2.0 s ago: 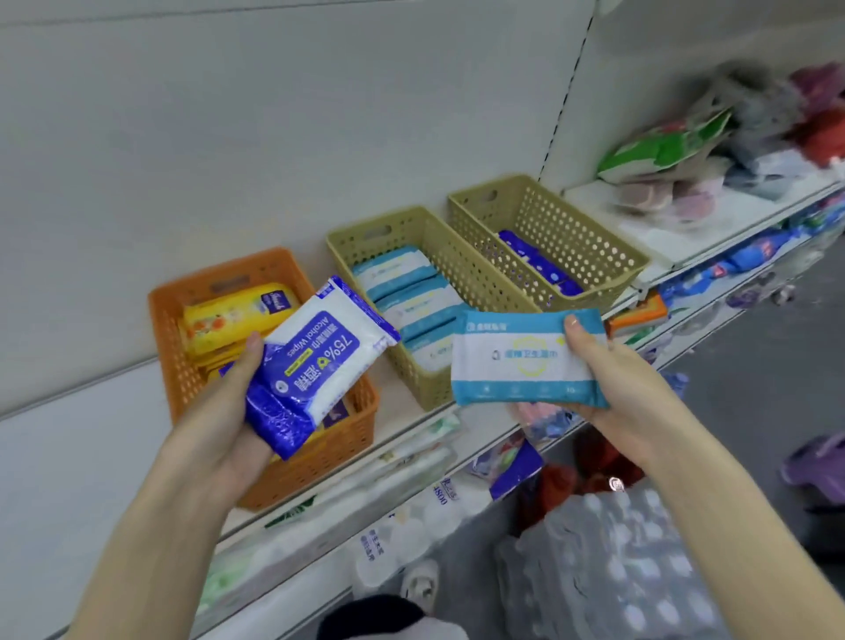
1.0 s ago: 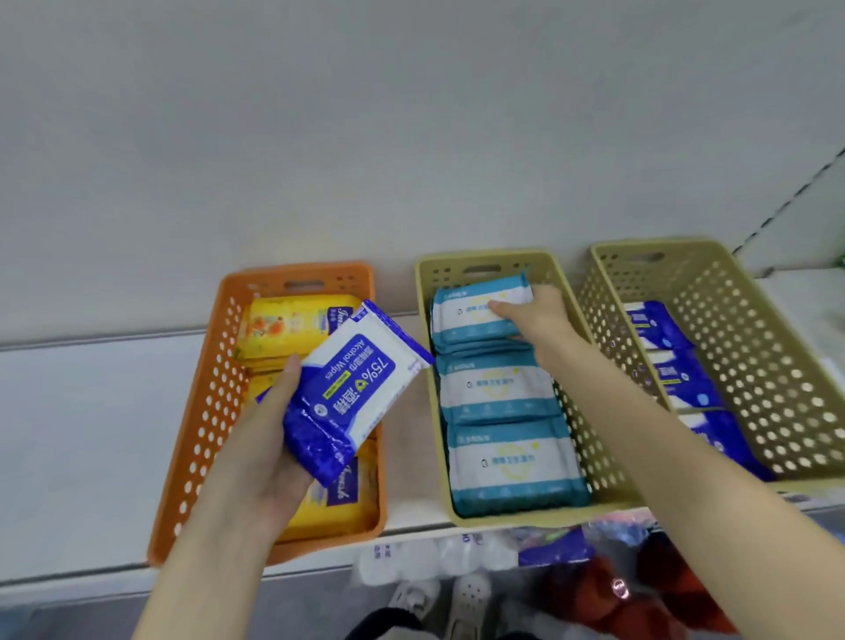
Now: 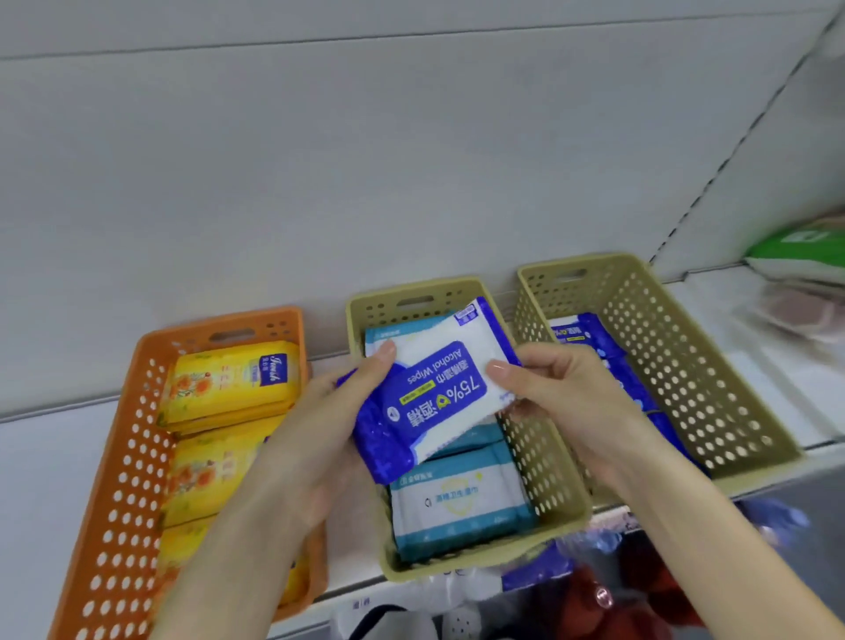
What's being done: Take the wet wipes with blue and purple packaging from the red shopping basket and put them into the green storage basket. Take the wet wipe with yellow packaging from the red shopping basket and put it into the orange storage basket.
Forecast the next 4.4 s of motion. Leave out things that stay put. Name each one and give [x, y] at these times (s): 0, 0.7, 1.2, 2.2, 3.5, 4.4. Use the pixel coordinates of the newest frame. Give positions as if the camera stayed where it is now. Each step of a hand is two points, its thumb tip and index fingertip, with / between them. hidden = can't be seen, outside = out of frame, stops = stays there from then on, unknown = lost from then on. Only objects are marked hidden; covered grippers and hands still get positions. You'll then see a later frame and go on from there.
purple and white alcohol wipe pack: [430, 389] [625, 412] [650, 316] [577, 333] hidden hidden
left hand: [396, 348]/[427, 364] [671, 347]/[653, 350] [586, 299]/[589, 305] [594, 360]/[562, 304] outside outside
right hand: [494, 370]/[475, 375] [647, 375]/[643, 387] [672, 354]/[638, 348] [583, 338]/[584, 353] outside outside

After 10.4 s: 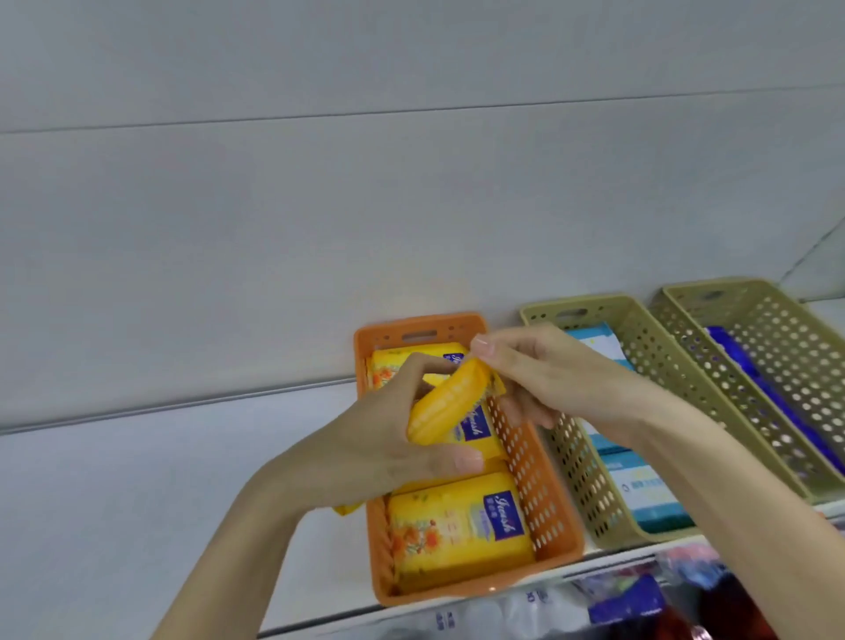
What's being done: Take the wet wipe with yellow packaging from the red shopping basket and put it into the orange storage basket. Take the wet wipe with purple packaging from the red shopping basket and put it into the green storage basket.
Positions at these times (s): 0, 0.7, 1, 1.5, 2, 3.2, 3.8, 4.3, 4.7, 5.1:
yellow wet wipe pack: [442, 406] [451, 445] [469, 496] [455, 521] [457, 522] hidden hidden hidden hidden hidden
left hand: [498, 474]/[480, 367] [439, 449]/[425, 407] [451, 480]/[446, 443] [440, 492]/[436, 466] [421, 492]/[426, 472] unknown
right hand: [470, 334]/[468, 387] [502, 435]/[486, 384] [497, 472]/[503, 472] [465, 495]/[494, 469] [467, 485]/[474, 460] outside outside outside outside unknown

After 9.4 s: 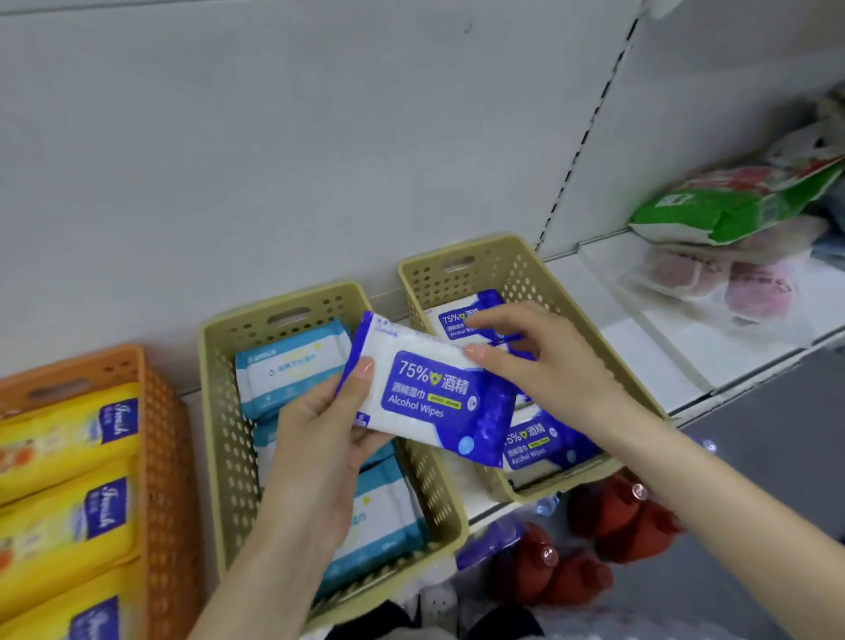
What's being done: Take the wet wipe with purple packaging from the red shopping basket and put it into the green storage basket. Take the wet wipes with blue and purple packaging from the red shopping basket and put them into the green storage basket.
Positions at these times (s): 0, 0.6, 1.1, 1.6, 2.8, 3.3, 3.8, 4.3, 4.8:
purple and white alcohol wipe pack: [430, 389] [588, 350] [549, 432] [540, 440] hidden hidden hidden hidden hidden
left hand: [371, 363]/[400, 367] [458, 406]/[417, 335] [490, 426]/[484, 373] [485, 429]/[482, 375] unknown
right hand: [464, 348]/[462, 328] [579, 337]/[560, 326] [522, 416]/[517, 409] [514, 438]/[510, 410] unknown

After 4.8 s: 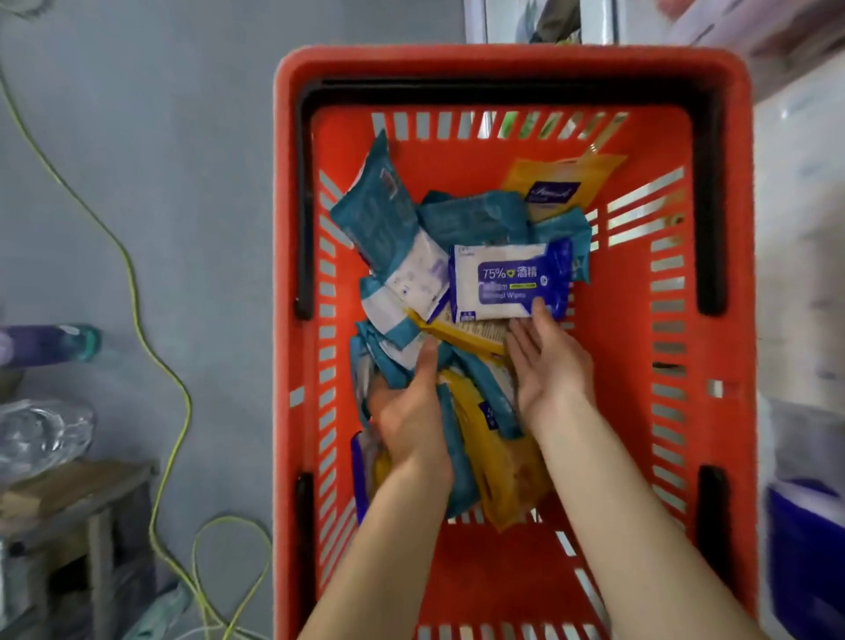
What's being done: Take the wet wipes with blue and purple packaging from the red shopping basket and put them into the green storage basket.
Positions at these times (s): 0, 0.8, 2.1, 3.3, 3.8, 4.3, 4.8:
purple and white alcohol wipe pack: [511, 280] [561, 335] hidden hidden hidden hidden hidden
teal and white wet wipe pack: [452, 455] [449, 433] hidden hidden hidden hidden hidden
left hand: [430, 334]/[405, 344] [442, 456]/[433, 428] unknown
right hand: [526, 301]/[527, 307] [597, 356]/[601, 321] unknown

